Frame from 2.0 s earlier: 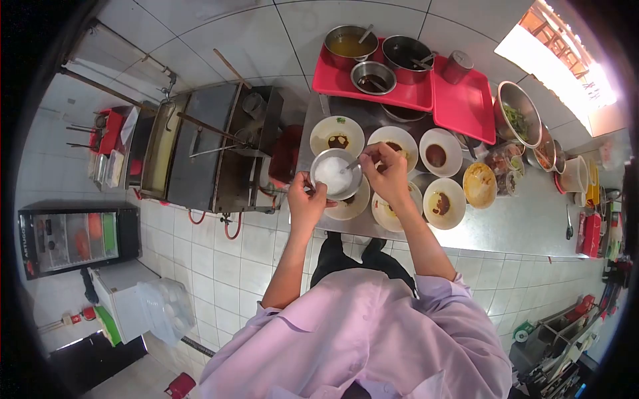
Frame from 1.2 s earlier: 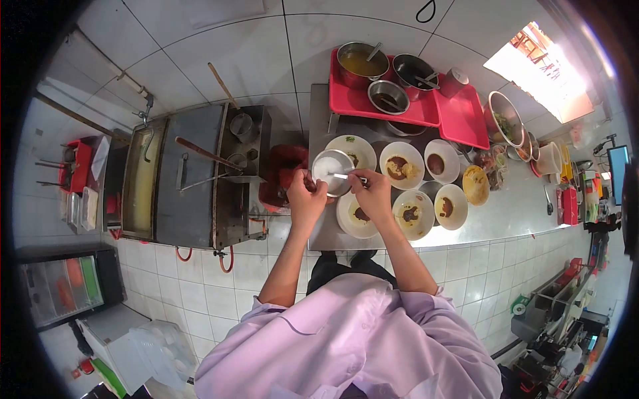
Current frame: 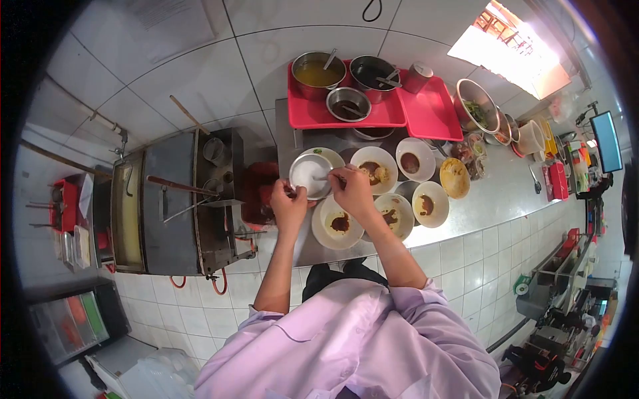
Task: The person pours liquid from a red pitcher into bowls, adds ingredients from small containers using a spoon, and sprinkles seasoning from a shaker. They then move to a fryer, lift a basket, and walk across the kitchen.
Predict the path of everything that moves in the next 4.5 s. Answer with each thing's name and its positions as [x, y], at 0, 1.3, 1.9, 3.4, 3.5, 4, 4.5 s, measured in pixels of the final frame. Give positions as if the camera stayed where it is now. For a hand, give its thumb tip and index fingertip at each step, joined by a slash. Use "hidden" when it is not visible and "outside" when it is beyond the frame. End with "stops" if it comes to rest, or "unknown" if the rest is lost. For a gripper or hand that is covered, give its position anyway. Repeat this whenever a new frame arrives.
small steel bowl of white seasoning: [310, 177] [385, 170] [379, 187] [406, 192] [407, 191] [451, 154] [432, 115]
small metal seasoning spoon: [323, 179] [394, 178] [400, 191] [436, 203] [448, 207] [457, 156] [452, 137]
left hand: [300, 187]/[294, 186] [370, 176]/[364, 174] [365, 198]/[359, 197] [395, 198]/[391, 195] [396, 198]/[392, 194] [439, 153]/[436, 153] [427, 110]/[416, 114]
right hand: [338, 174]/[335, 173] [405, 182]/[404, 178] [412, 188]/[408, 187] [449, 204]/[447, 204] [461, 205]/[459, 204] [481, 169]/[494, 158] [452, 88]/[471, 72]

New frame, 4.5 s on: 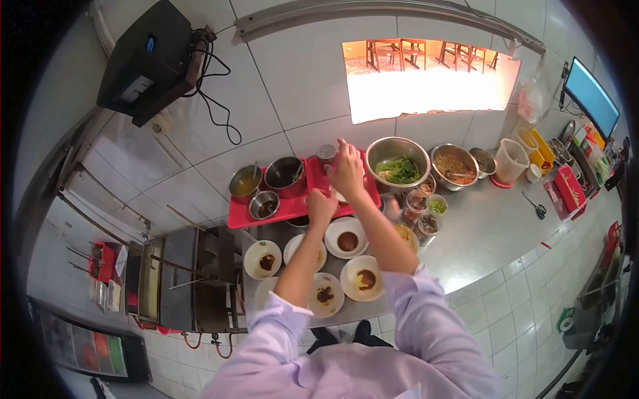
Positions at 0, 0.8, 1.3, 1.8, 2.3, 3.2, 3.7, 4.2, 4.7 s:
small metal seasoning spoon: [357, 208] [356, 184] stops
steel seasoning shaker: [327, 158] [269, 280] [298, 245] [294, 240] [256, 251] [269, 286] [314, 296] [357, 286] [384, 271]
left hand: [333, 190]/[328, 196] [277, 292]/[261, 271] [222, 297]/[210, 273] [200, 328]/[194, 318] [205, 332]/[199, 321] [209, 326]/[207, 316] [220, 328]/[221, 319] [226, 328]/[227, 319] [227, 318]/[227, 310]
right hand: [328, 164]/[342, 138] [273, 273]/[270, 267] [286, 255]/[285, 231] [283, 251]/[285, 229] [252, 263]/[247, 243] [266, 298]/[275, 279] [309, 303]/[313, 285] [351, 288]/[368, 278] [376, 277]/[406, 264]

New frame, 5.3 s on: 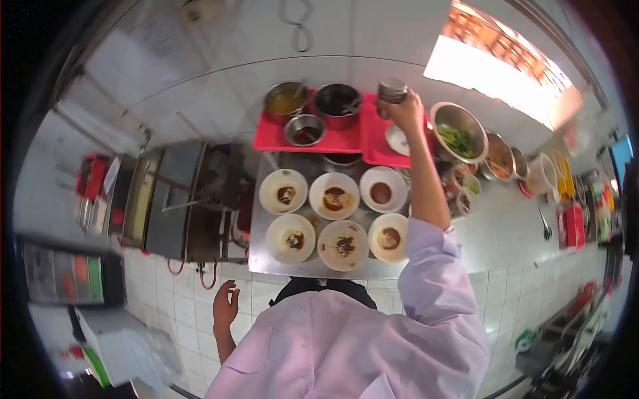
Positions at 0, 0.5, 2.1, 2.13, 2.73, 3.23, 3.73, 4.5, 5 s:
left hand: [237, 291]/[233, 282] [229, 276]/[229, 263] [115, 319]/[114, 318] [114, 316]/[113, 314] [88, 227]/[92, 228] [92, 228]/[97, 228] [118, 237]/[115, 233] [158, 282]/[163, 275] [237, 359]/[244, 351]
right hand: [380, 107]/[395, 98] [257, 224]/[258, 197] [111, 286]/[111, 283] [109, 286]/[109, 283] [108, 273]/[110, 267] [127, 298]/[133, 296] [144, 300]/[149, 296] [196, 357]/[199, 357] [256, 391]/[259, 391]

